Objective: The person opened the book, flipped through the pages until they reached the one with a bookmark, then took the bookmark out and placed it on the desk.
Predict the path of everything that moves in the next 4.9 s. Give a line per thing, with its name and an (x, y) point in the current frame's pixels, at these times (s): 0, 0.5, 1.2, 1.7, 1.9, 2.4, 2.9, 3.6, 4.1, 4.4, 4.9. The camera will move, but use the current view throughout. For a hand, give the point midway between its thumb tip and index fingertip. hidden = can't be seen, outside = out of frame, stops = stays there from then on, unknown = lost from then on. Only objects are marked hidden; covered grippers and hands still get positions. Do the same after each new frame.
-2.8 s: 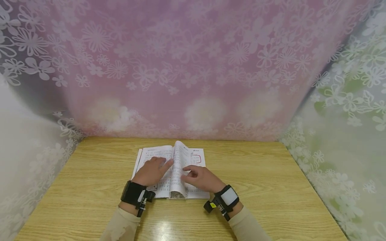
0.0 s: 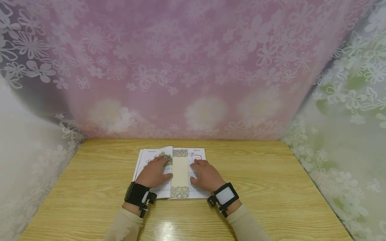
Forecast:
cream bookmark with patterned ends: (180, 173) (180, 173) (180, 173) (180, 173) (180, 172) (181, 176) (191, 182) (223, 163) (224, 166) (224, 163) (224, 163)
right hand: (194, 172) (194, 170) (194, 170) (181, 185) (178, 191) (181, 194) (208, 184) (230, 173) (226, 184) (223, 181) (196, 168)

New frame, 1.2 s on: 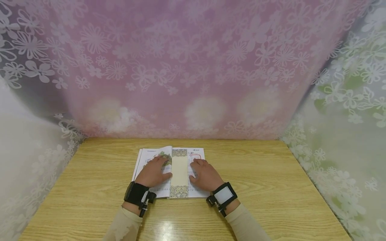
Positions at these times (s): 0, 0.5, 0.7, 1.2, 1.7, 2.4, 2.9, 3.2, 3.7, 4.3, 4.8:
cream bookmark with patterned ends: (179, 172) (179, 172) (179, 170) (180, 175) (190, 180) (222, 162) (222, 165) (223, 162) stops
left hand: (173, 166) (173, 166) (173, 166) (173, 166) (174, 166) (173, 166) (173, 166) (173, 166) (173, 165) (173, 164) (142, 153)
right hand: (193, 170) (180, 184) (177, 191) (180, 193) (207, 183) (229, 172) (225, 183) (222, 180) (195, 168) (195, 173) (195, 173)

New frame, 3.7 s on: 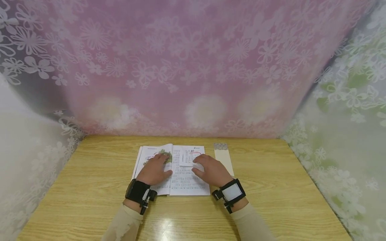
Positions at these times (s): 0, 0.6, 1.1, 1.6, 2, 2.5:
green-covered children's book: (172, 170) (172, 170) (171, 168) (183, 168) (189, 169) (189, 171)
left hand: (174, 163) (173, 162) (143, 151) (171, 150) (187, 172) (188, 176)
right hand: (196, 166) (195, 172) (195, 172) (198, 168) (206, 154) (202, 168)

